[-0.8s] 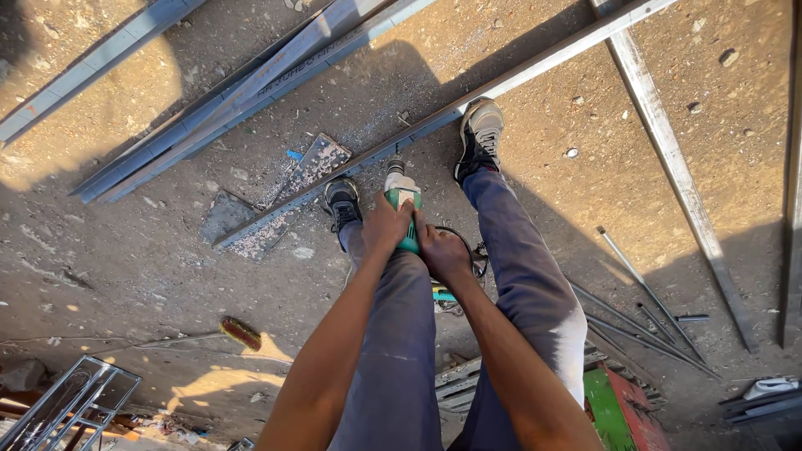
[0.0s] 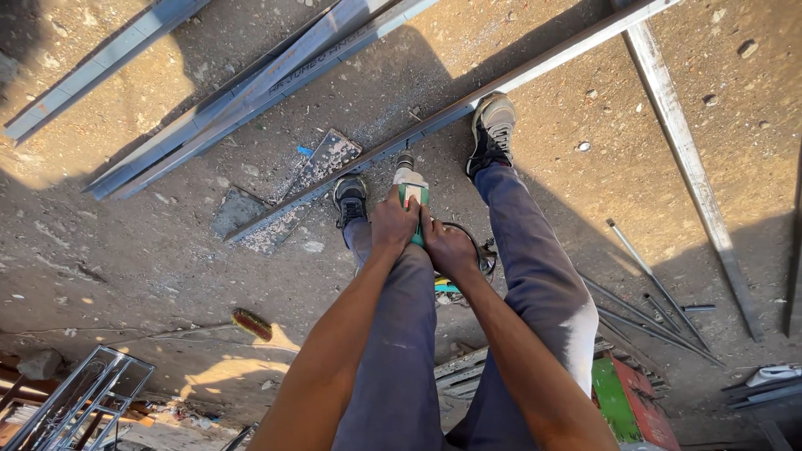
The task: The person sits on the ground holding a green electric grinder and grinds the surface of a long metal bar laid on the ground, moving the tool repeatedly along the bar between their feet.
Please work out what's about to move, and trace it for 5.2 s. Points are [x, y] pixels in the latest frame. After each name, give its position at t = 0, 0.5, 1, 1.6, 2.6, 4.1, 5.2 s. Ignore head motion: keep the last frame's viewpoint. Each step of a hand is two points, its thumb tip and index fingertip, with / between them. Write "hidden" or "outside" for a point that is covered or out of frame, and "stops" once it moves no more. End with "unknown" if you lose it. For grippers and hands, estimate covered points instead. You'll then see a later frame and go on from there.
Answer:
left hand: [414, 199]/[401, 193] [411, 193]/[396, 185] [432, 187]/[396, 185] [430, 185]/[396, 185] stops

